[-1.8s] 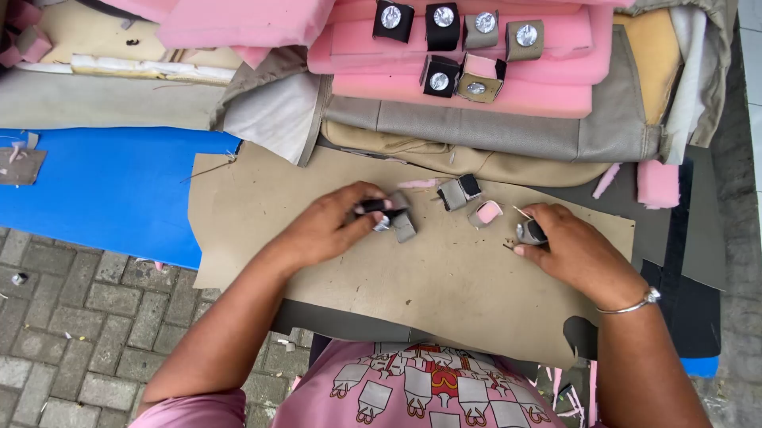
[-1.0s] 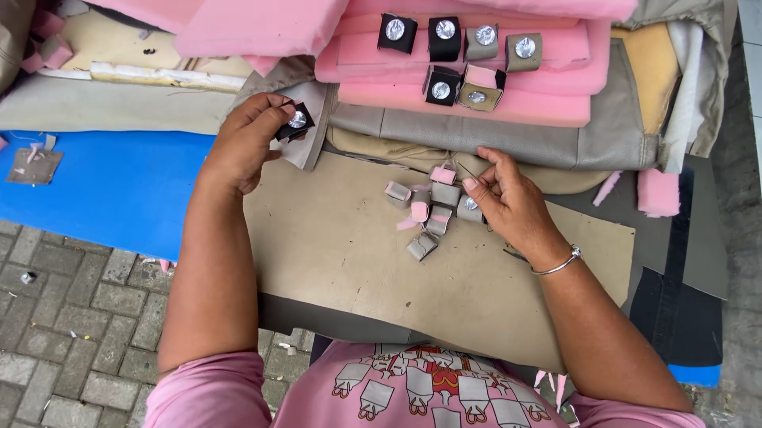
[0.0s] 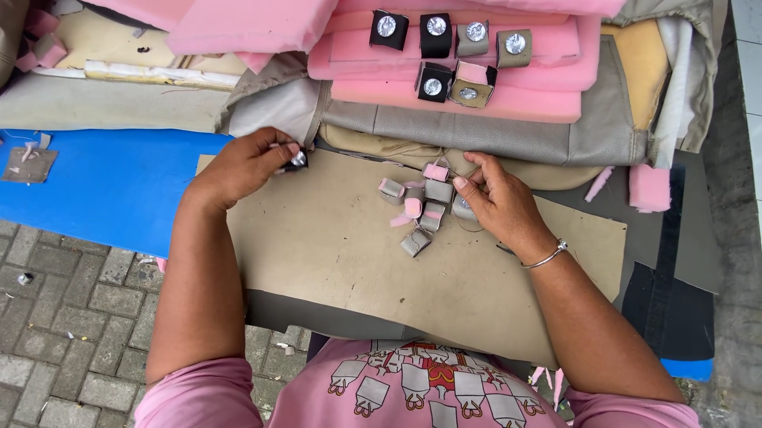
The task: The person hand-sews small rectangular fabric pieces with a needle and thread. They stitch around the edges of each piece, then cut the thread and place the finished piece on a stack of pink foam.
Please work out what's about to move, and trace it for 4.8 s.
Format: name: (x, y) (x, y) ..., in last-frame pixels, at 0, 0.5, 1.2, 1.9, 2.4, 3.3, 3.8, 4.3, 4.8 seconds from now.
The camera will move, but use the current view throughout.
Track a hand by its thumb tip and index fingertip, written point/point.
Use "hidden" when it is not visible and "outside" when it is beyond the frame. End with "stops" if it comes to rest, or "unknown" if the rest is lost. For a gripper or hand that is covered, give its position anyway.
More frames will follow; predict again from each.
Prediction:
black fabric piece with rhinestone: (294, 159) (310, 140) (370, 167) (466, 142) (461, 129) (456, 147) (464, 154) (463, 159) (458, 154)
long sewing needle with thread: hidden hidden hidden hidden (494, 134) (488, 149) stops
left hand: (300, 145)/(297, 144) (308, 126)/(309, 126) (375, 159)/(377, 148) (466, 137)/(477, 120) (459, 128)/(466, 107) (458, 128)/(473, 129) (466, 136)/(478, 135) (463, 134)/(480, 145) (460, 128)/(479, 140)
right hand: (461, 182)/(466, 158) (461, 181)/(466, 161) (460, 182)/(462, 163) (492, 149)/(492, 125) (510, 154)/(502, 133) (513, 163)/(503, 152) (509, 157)/(501, 153) (517, 157)/(506, 155) (515, 161)/(503, 158)

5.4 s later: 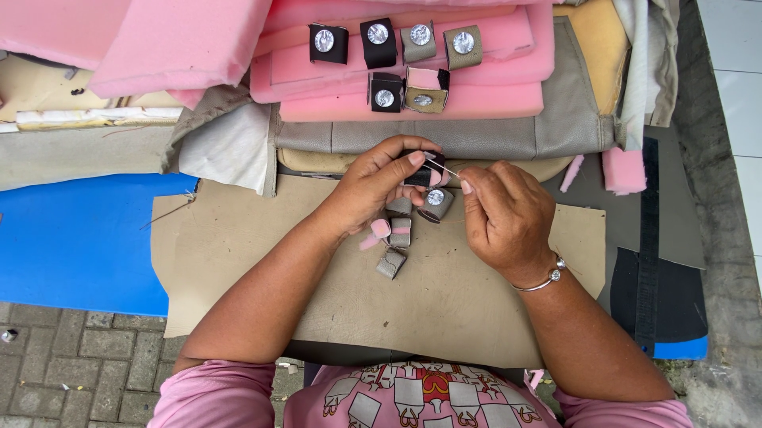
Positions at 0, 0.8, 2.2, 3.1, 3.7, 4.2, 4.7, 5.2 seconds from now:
black fabric piece with rhinestone: (425, 171) (423, 152) (407, 142) (405, 134) (414, 140) (379, 116) (426, 166) (440, 197)
long sewing needle with thread: (444, 168) (429, 158) (417, 153) (422, 153) (423, 151) (395, 131) (431, 172) (457, 182)
left hand: (424, 154)/(440, 146) (432, 165)/(426, 124) (415, 149)/(412, 112) (409, 144)/(405, 108) (421, 150)/(418, 116) (386, 127)/(380, 100) (434, 181)/(435, 138) (446, 215)/(457, 180)
right hand: (469, 178)/(459, 175) (450, 183)/(461, 167) (445, 192)/(440, 171) (454, 175)/(448, 175) (449, 174)/(445, 171) (447, 179)/(442, 180) (473, 162)/(469, 148) (459, 174)/(464, 174)

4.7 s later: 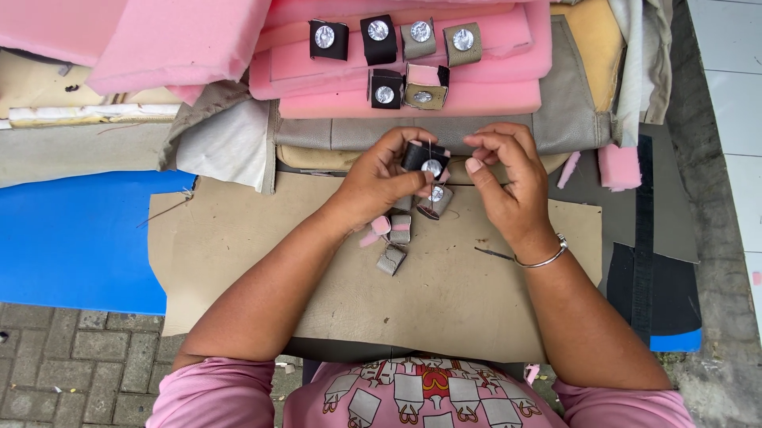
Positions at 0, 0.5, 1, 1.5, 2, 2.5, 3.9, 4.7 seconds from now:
black fabric piece with rhinestone: (426, 162) (440, 193) (441, 193) (439, 182) (437, 185) (414, 150) (428, 157) (419, 151)
long sewing needle with thread: (431, 168) (457, 178) (470, 158) (483, 158) (539, 116) (567, 96) hidden (472, 148)
left hand: (435, 176)/(435, 133) (446, 210)/(457, 175) (440, 207)/(454, 173) (441, 205)/(449, 167) (446, 191)/(452, 171) (415, 143)/(425, 134) (425, 146)/(427, 141) (407, 130)/(418, 142)
right hand: (473, 157)/(469, 143) (459, 169)/(464, 169) (463, 166)/(466, 166) (462, 168)/(462, 169) (525, 134)/(515, 136) (554, 117)/(547, 119) (457, 170)/(467, 160) (477, 165)/(472, 150)

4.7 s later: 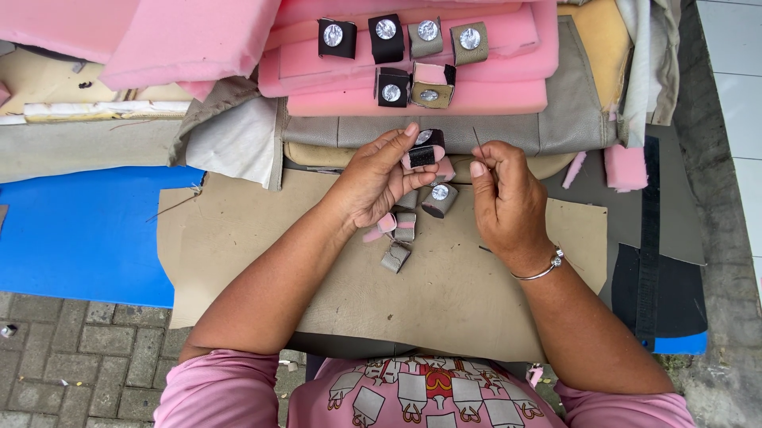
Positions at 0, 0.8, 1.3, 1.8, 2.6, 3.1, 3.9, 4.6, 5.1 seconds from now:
black fabric piece with rhinestone: (425, 149) (426, 154) (432, 154) (428, 137) (432, 113) (433, 107) (416, 115) (431, 123) (402, 98)
long sewing needle with thread: (479, 145) (448, 161) (452, 161) (435, 154) (438, 118) hidden hidden (504, 33) (560, 19)
left hand: (413, 127)/(425, 139) (418, 130)/(428, 142) (429, 137)/(432, 137) (432, 139)/(420, 115) (444, 122)/(423, 96) (444, 111)/(430, 86) (435, 123)/(422, 85) (443, 133)/(434, 94) (410, 93)/(403, 74)
right hand: (483, 162)/(479, 147) (466, 169)/(461, 165) (471, 167)/(463, 166) (439, 160)/(441, 161) (445, 134)/(463, 127) (472, 121)/(483, 99) (425, 106)/(426, 96) (480, 50)/(474, 55) (550, 23)/(544, 28)

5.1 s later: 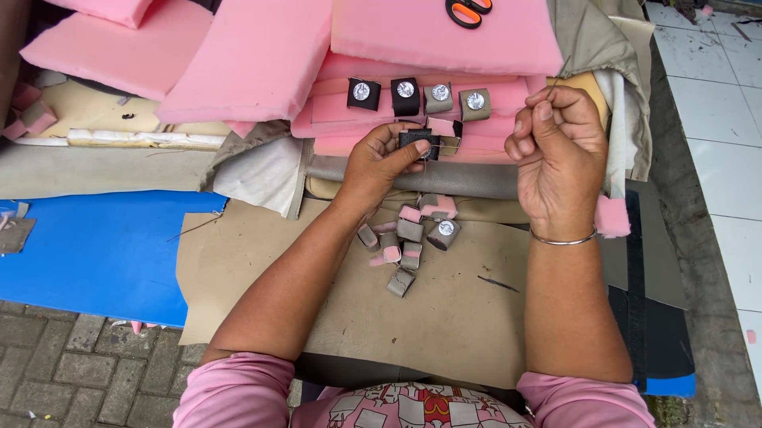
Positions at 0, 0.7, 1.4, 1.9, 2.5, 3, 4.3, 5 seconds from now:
black fabric piece with rhinestone: (418, 145) (409, 132) (408, 136) (410, 136) (413, 133) (415, 137) (429, 152) (441, 168)
long sewing needle with thread: (550, 94) (434, 141) (428, 140) (427, 140) (427, 141) (412, 128) (421, 123) (457, 133)
left hand: (425, 142)/(419, 126) (398, 122)/(405, 130) (396, 116)/(407, 133) (398, 118)/(408, 135) (399, 119)/(406, 133) (420, 135)/(414, 126) (437, 150)/(433, 140) (453, 176)/(449, 146)
right hand: (543, 97)/(538, 100) (461, 146)/(447, 139) (451, 149)/(441, 144) (449, 150)/(439, 145) (444, 153)/(435, 149) (429, 152)/(431, 146) (435, 168)/(445, 133) (451, 137)/(453, 139)

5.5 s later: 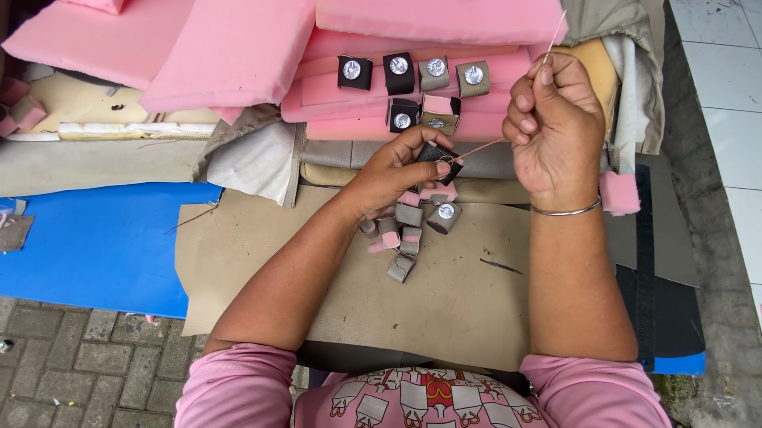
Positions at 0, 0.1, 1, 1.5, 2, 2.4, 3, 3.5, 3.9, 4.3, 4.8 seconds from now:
black fabric piece with rhinestone: (439, 164) (431, 160) (418, 138) (380, 95) (461, 135) (483, 121) (477, 121) (479, 116) stops
grey fabric piece with rhinestone: (443, 216) (443, 216) (443, 216) (443, 216) (443, 216) (443, 216) (443, 216) (443, 216) (446, 216) (429, 130) (425, 129)
long sewing needle with thread: (552, 42) (583, 31) (660, 27) (498, 93) (488, 97) (512, 98) (500, 102) (503, 98) (505, 94) (465, 135) (455, 121)
left hand: (446, 167)/(450, 148) (440, 165)/(445, 149) (420, 129)/(430, 120) (385, 104)/(366, 77) (441, 145)/(430, 114) (432, 136)/(424, 115) (432, 139)/(427, 120) (444, 184)/(450, 167) (432, 231)/(460, 201) (441, 160)/(429, 110) (414, 122)/(421, 103)
right hand: (538, 68)/(541, 75) (567, 59)/(566, 71) (643, 49)/(631, 64) (481, 118)/(489, 94) (479, 124)/(481, 113) (500, 113)/(505, 107) (495, 128)/(501, 112) (496, 128)/(507, 118) (504, 118)/(514, 112) (489, 142)/(464, 128) (481, 137)/(463, 117)

